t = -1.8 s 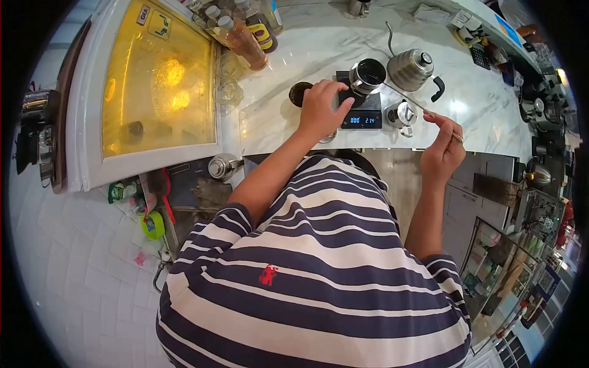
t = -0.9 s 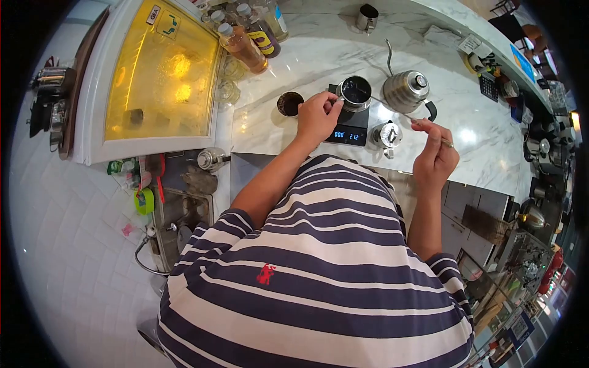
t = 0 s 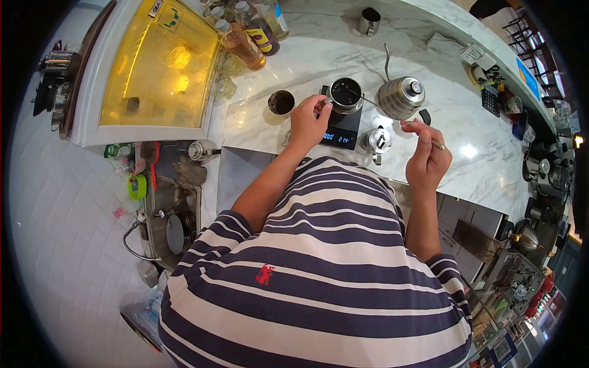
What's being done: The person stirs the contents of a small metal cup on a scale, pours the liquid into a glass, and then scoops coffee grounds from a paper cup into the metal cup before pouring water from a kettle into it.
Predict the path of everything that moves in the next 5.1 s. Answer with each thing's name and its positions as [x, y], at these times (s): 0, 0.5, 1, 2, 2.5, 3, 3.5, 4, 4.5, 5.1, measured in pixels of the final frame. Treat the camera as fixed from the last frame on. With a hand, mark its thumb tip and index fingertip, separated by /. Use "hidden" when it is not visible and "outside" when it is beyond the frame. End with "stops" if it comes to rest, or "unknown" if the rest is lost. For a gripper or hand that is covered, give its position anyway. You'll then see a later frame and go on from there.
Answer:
long metal bar spoon: [387, 111] [383, 109] [380, 111] [380, 111] [381, 112] [384, 113] [383, 111] [382, 106] [374, 112] [357, 124]
right hand: [423, 128]/[411, 124] [421, 124]/[407, 122] [416, 125]/[404, 123] [416, 123]/[405, 121] [416, 124]/[405, 122] [424, 126]/[410, 124] [419, 124]/[408, 122] [416, 119]/[404, 118] [391, 130]/[387, 128] [370, 151]/[365, 144]

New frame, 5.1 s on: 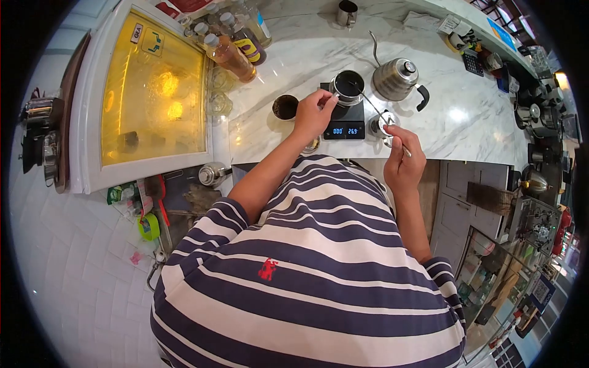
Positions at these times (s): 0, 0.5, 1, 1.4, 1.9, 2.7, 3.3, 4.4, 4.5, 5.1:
long metal bar spoon: [377, 111] [375, 118] stops
right hand: [396, 134]/[389, 128] [389, 141]/[384, 136] [392, 145]/[386, 139] [385, 146]/[382, 141] [387, 145]/[382, 141] [394, 144]/[388, 137] stops

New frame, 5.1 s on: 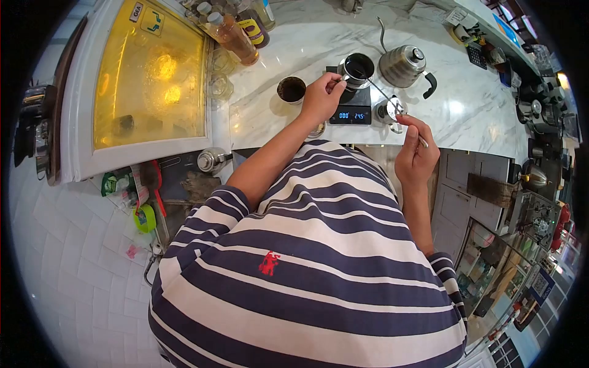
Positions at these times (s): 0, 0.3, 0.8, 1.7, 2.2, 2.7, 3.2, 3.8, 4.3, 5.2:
right hand: [408, 124]/[402, 120] [409, 123]/[402, 119] [410, 123]/[403, 118] [415, 123]/[408, 117] [412, 113]/[405, 109] [411, 117]/[405, 113] [413, 119]/[406, 116] [416, 118]/[409, 114] stops

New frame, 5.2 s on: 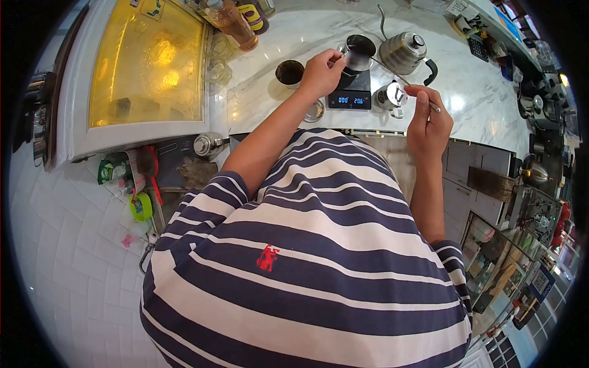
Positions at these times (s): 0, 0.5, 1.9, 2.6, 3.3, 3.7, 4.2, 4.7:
long metal bar spoon: [394, 75] [395, 73] [408, 67] [414, 68] [426, 65] [438, 67] [438, 67] [422, 70]
right hand: [418, 91]/[410, 89] [420, 90]/[411, 88] [435, 83]/[426, 82] [436, 86]/[431, 84] [451, 76]/[443, 77] [468, 78]/[456, 76] [467, 76]/[454, 75] [449, 87]/[439, 85]

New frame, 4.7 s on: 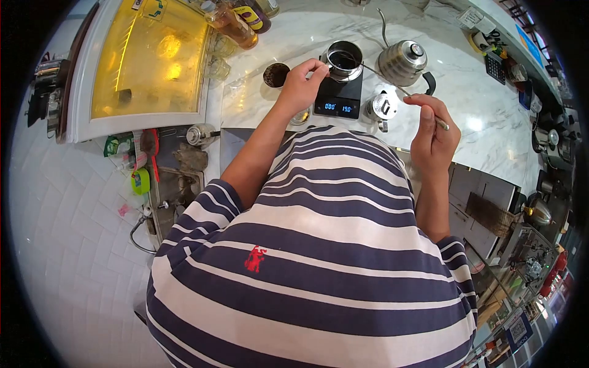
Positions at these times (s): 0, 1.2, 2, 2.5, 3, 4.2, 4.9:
small metal coffee filter cup: [344, 60] [343, 55] [308, 56] [275, 68] [273, 74] stops
long metal bar spoon: [390, 82] [386, 76] [362, 74] [310, 80] [290, 91] [387, 75] outside
left hand: [326, 69]/[326, 74] [324, 67]/[325, 71] [292, 70]/[295, 75] [259, 81]/[264, 83] [259, 86]/[264, 89] [267, 112]/[264, 104] [262, 108]/[257, 104]
right hand: [421, 103]/[412, 101] [415, 102]/[409, 99] [414, 113]/[399, 99] [352, 97]/[339, 92] [321, 107]/[314, 101] [442, 128]/[427, 114] outside

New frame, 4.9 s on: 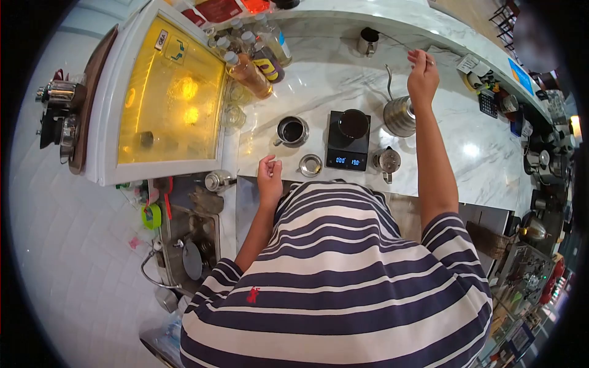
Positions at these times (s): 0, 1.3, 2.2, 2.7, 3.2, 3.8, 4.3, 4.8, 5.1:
glass of black coffee: [352, 124] [352, 124] [349, 125] [350, 125] [354, 120] [352, 114] [335, 106] [310, 87] [306, 57]
left hand: [279, 162]/[275, 157] [298, 166]/[292, 161] [296, 171]/[291, 166] [297, 171]/[292, 167] [297, 170]/[293, 165] [278, 169]/[275, 164] [262, 167]/[259, 162] [257, 162]/[254, 157] [261, 152]/[255, 147]
right hand: [421, 53]/[414, 51] [400, 103]/[408, 91] [353, 140]/[339, 107] [353, 138]/[339, 107] [357, 133]/[342, 101] [352, 128]/[339, 91] [334, 122]/[319, 84] [309, 102]/[290, 62] [303, 70]/[286, 33]

